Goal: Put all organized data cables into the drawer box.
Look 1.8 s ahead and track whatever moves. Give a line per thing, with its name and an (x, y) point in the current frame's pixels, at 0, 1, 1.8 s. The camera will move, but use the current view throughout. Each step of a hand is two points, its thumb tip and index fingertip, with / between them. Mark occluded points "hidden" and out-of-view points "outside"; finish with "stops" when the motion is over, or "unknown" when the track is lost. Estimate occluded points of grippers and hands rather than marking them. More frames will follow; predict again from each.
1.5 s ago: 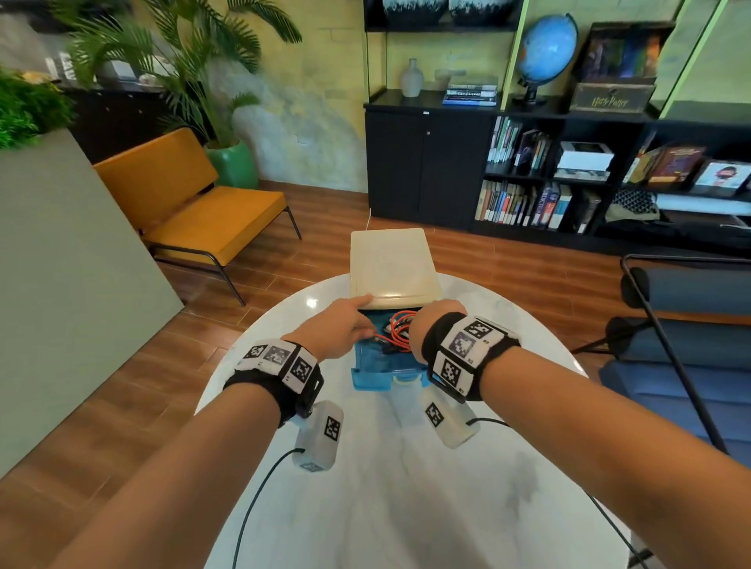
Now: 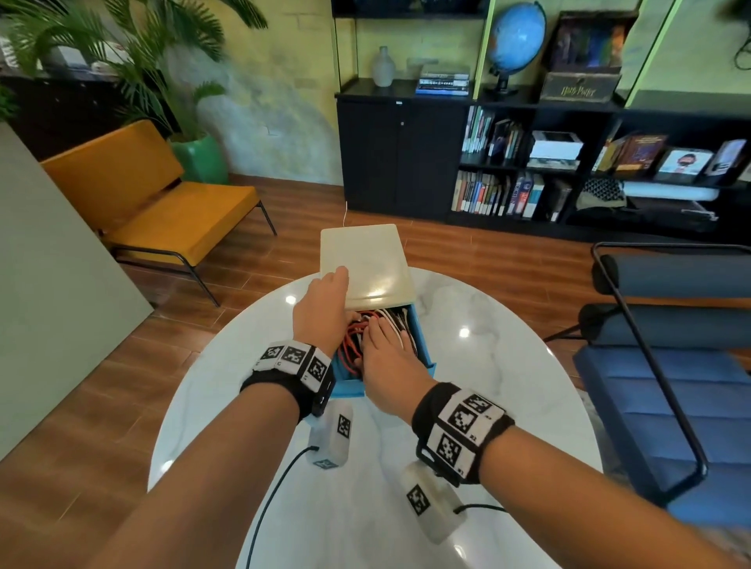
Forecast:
blue plastic drawer: (381, 355) (381, 355) (377, 315)
left hand: (355, 312)/(346, 289) (335, 318)/(351, 302) (341, 310)/(349, 301)
right hand: (366, 361)/(367, 320) (372, 352)/(349, 333) (406, 316)/(381, 300)

